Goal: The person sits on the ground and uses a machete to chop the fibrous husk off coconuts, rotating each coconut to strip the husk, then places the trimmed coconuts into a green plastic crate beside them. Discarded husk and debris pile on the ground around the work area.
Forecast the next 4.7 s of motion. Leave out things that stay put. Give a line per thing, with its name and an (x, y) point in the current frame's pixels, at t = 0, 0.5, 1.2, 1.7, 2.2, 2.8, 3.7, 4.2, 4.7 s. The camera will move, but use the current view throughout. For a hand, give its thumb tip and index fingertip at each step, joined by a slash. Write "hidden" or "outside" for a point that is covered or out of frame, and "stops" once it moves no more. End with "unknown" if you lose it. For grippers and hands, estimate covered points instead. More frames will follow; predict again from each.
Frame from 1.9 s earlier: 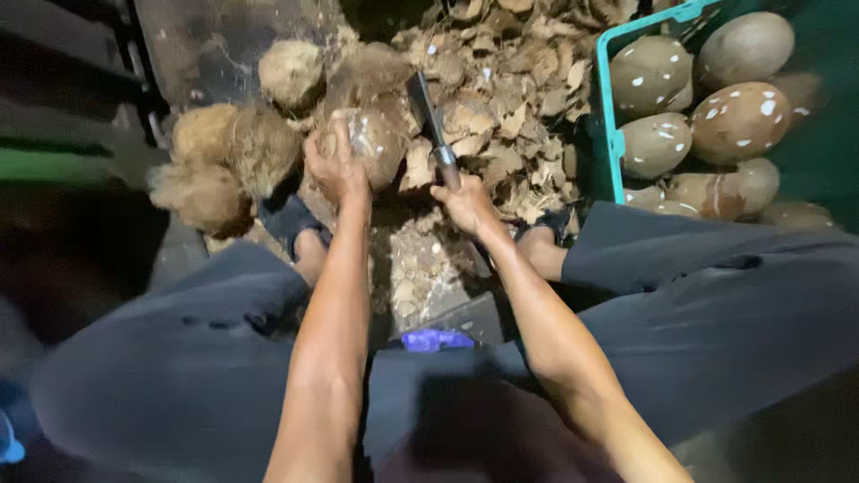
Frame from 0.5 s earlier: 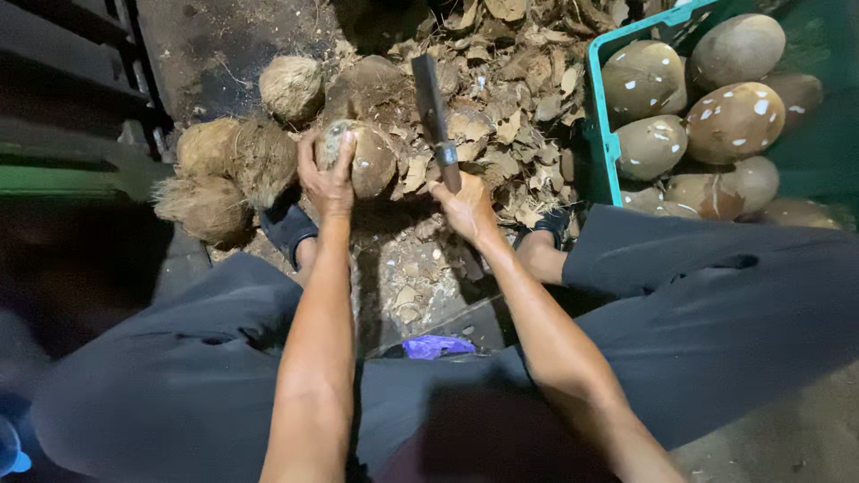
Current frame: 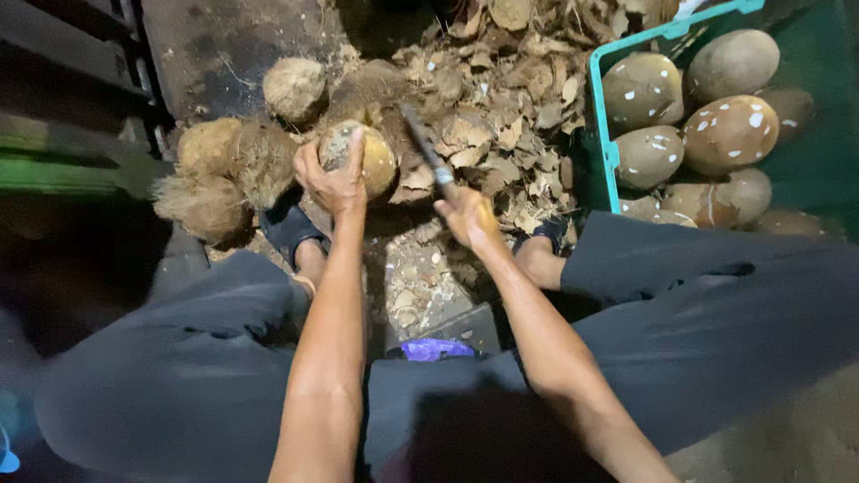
machete with wooden handle: (436, 164) (427, 169) (446, 118) (427, 142) (421, 154) (448, 122) (432, 154) (438, 148) (448, 121)
left hand: (360, 127)/(319, 129) (332, 117)/(319, 118) (338, 123)/(338, 123) (344, 126)/(340, 124) (344, 122)/(337, 126) (343, 120)/(333, 123) (334, 134)/(323, 137) (329, 135)/(319, 136) (323, 132)/(322, 134)
right hand: (437, 201)/(445, 201) (422, 204)/(440, 215) (426, 180)/(439, 200) (413, 181)/(420, 197) (416, 195)/(437, 209) (425, 178)/(440, 204) (419, 191)/(433, 212) (420, 187)/(431, 210) (423, 173)/(441, 197)

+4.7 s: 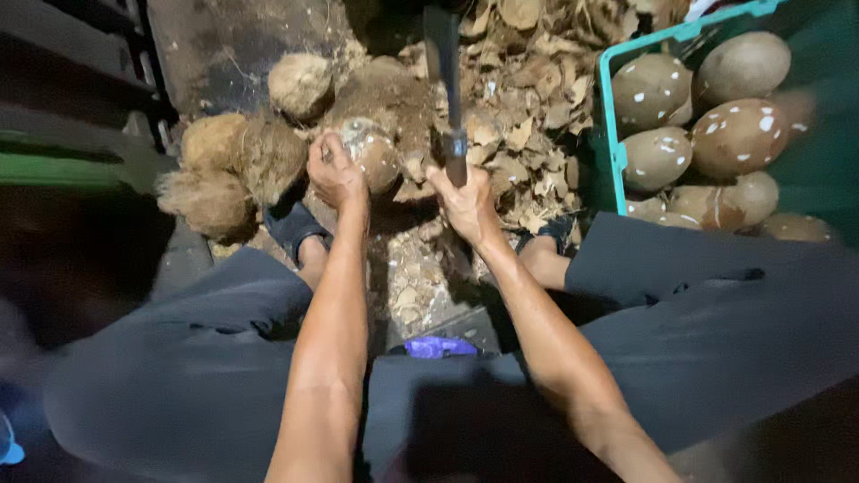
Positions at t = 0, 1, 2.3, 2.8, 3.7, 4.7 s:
machete with wooden handle: (454, 121) (424, 145) (440, 130) (428, 152) (432, 150) (416, 164)
left hand: (328, 129)/(326, 132) (342, 112)/(336, 118) (348, 116)/(342, 131) (348, 119)/(345, 125) (357, 128)/(334, 126) (351, 135)/(333, 129)
right hand: (428, 172)/(445, 196) (419, 190)/(438, 204) (423, 178)/(431, 189) (422, 191)/(427, 193) (423, 192)/(439, 206) (424, 218)/(441, 226)

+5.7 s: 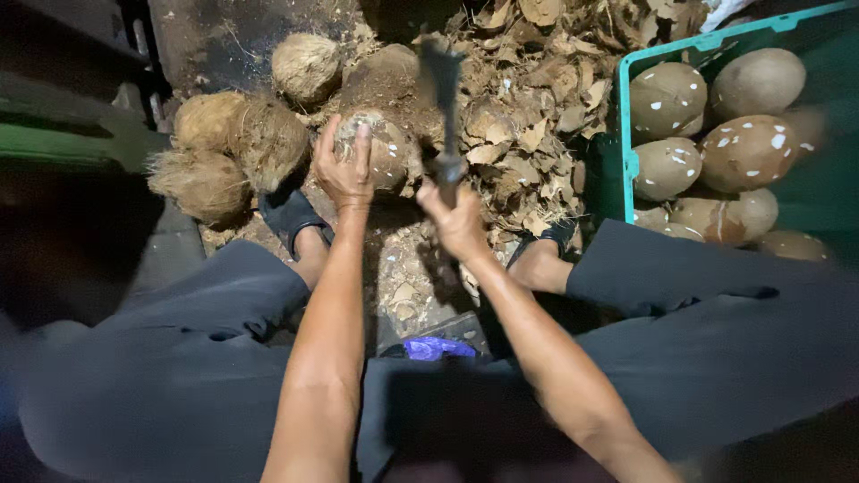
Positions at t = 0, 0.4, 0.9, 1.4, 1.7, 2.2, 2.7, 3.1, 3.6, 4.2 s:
partly peeled brown coconut: (368, 150) (362, 146) (358, 146) (362, 145) (369, 143) (359, 147) (348, 149) (362, 144) stops
machete with wooden handle: (448, 145) (423, 170) (460, 127) (422, 157) (446, 155) (447, 146) (428, 160) (434, 136) (429, 150) (434, 131)
left hand: (363, 127)/(336, 116) (370, 126)/(326, 116) (330, 107)/(341, 138) (335, 110)/(338, 134) (339, 112)/(337, 123) (342, 107)/(324, 133) (345, 117)/(313, 109) (340, 105)/(332, 108) (346, 102)/(340, 108) (347, 107)/(342, 112)
right hand: (429, 193)/(436, 211) (421, 213)/(441, 222) (447, 171)/(463, 191) (429, 199)/(437, 203) (441, 192)/(449, 204) (433, 191)/(449, 209) (421, 198)/(434, 191) (425, 183)/(431, 171) (415, 181)/(433, 201) (420, 182)/(427, 190)

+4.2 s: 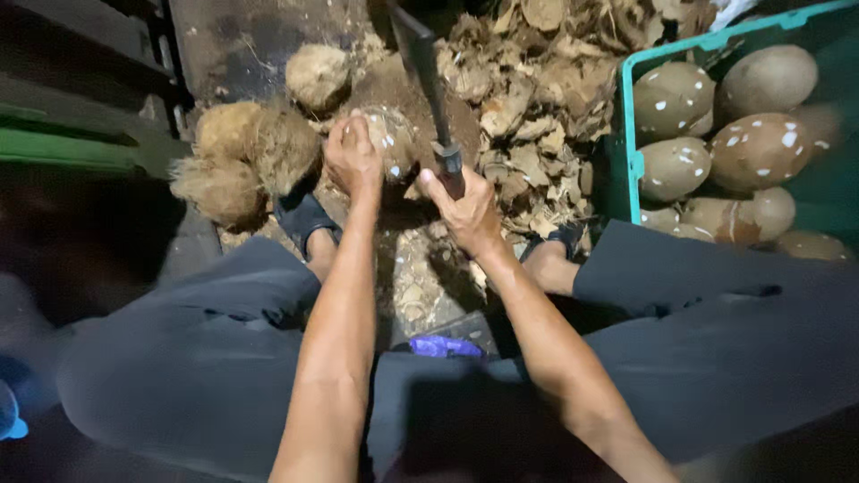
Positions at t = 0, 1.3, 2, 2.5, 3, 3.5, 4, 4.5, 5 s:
machete with wooden handle: (443, 134) (434, 166) (421, 162) (435, 163) (427, 160) (450, 120) (435, 162) (465, 117) (433, 164)
left hand: (358, 113)/(353, 118) (354, 112)/(349, 112) (366, 131)/(356, 110) (359, 125)/(346, 123) (359, 128)/(344, 127) (369, 122)/(340, 127) (371, 128)/(336, 127) (373, 127)/(343, 121) (382, 142)/(323, 139)
right hand: (429, 184)/(436, 193) (429, 201)/(445, 216) (425, 200)/(437, 203) (433, 200)/(440, 206) (418, 205)/(433, 216) (431, 176)/(447, 196) (444, 208)/(463, 215) (440, 171)/(454, 193) (434, 202)/(444, 205)

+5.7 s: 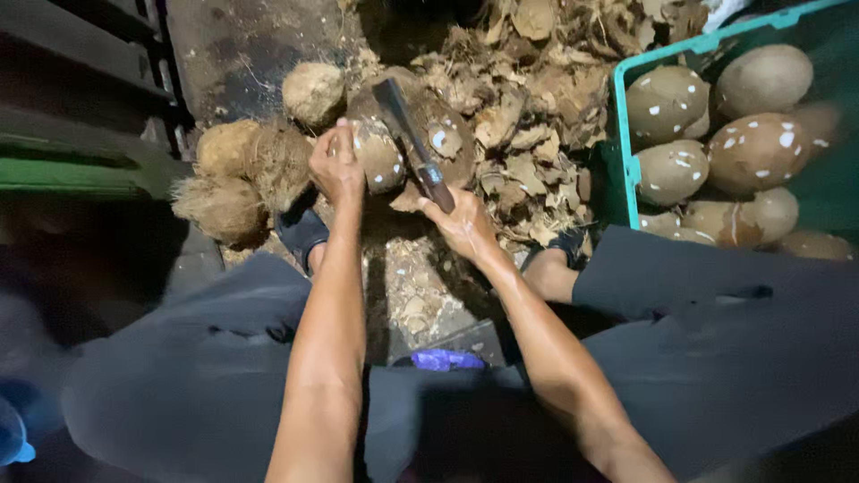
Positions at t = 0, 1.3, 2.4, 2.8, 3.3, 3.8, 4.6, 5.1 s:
machete with wooden handle: (423, 160) (429, 166) (425, 178) (420, 181) (450, 134) (437, 156) (452, 149) (433, 162)
left hand: (343, 113)/(344, 125) (352, 123)/(345, 125) (355, 123)/(344, 123) (355, 126)/(345, 124) (372, 122)/(331, 122) (362, 121)/(326, 136) (383, 142)/(317, 125) (355, 120)/(342, 126)
right hand: (420, 197)/(435, 208) (429, 207)/(442, 213) (424, 216)/(433, 229) (413, 211)/(425, 223) (431, 180)/(449, 200) (423, 201)/(440, 220) (442, 194)/(454, 207) (428, 203)/(439, 219)

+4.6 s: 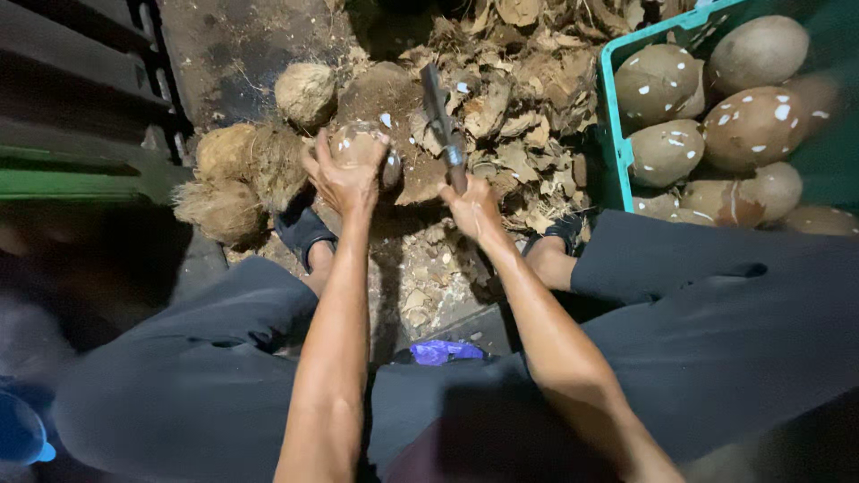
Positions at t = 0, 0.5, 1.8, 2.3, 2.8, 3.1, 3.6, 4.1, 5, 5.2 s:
partly peeled brown coconut: (360, 158) (366, 154) (371, 152) (367, 152) (365, 159) (360, 159) (361, 154) (335, 165) (365, 152) (367, 154)
machete with wooden handle: (448, 142) (429, 156) (425, 170) (432, 141) (440, 126) (421, 144) (428, 132) (406, 162) (451, 133) (430, 144)
left hand: (379, 139)/(313, 126) (350, 118)/(338, 125) (357, 121)/(336, 119) (359, 111)/(345, 118) (349, 115)/(345, 126) (348, 115)/(344, 126) (334, 110)/(333, 130) (308, 149)/(306, 151) (340, 102)/(337, 109) (339, 103)/(345, 118)
right hand: (440, 188)/(453, 201) (426, 197)/(438, 213) (426, 217)/(445, 225) (425, 191)/(445, 208) (423, 183)/(432, 202) (416, 190)/(432, 210) (419, 185)/(434, 190) (406, 207)/(423, 217) (446, 175)/(458, 190) (432, 185)/(444, 195)

